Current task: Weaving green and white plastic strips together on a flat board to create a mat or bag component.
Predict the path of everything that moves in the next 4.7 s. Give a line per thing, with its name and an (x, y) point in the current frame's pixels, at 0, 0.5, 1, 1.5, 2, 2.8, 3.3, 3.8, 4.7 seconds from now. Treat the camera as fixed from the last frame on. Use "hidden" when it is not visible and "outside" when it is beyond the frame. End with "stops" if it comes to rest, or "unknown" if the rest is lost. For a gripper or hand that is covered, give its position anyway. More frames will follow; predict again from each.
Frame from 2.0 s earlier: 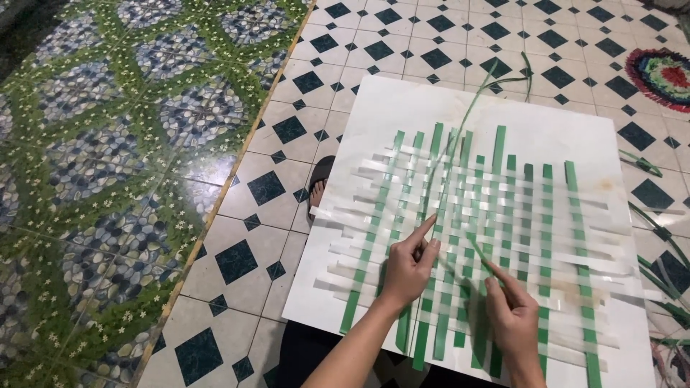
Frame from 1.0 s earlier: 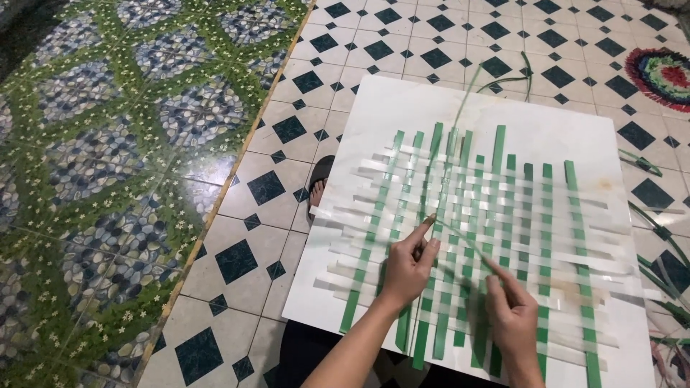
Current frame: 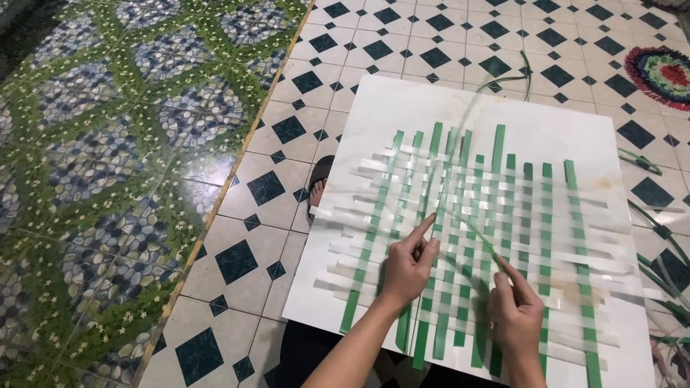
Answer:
green plastic strip: (445, 210) (461, 193) (468, 193) (439, 204) (470, 184) (437, 207) (481, 175) (451, 209) (430, 212)

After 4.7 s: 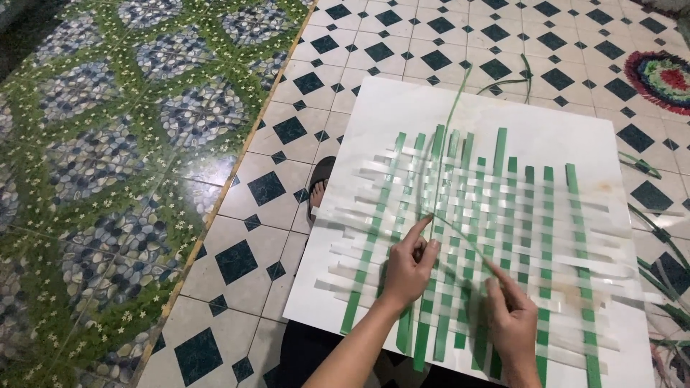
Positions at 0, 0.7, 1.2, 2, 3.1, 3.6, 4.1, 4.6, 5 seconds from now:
green plastic strip: (431, 213) (456, 205) (457, 199) (427, 205) (473, 183) (458, 206) (469, 194) (453, 205) (456, 186)

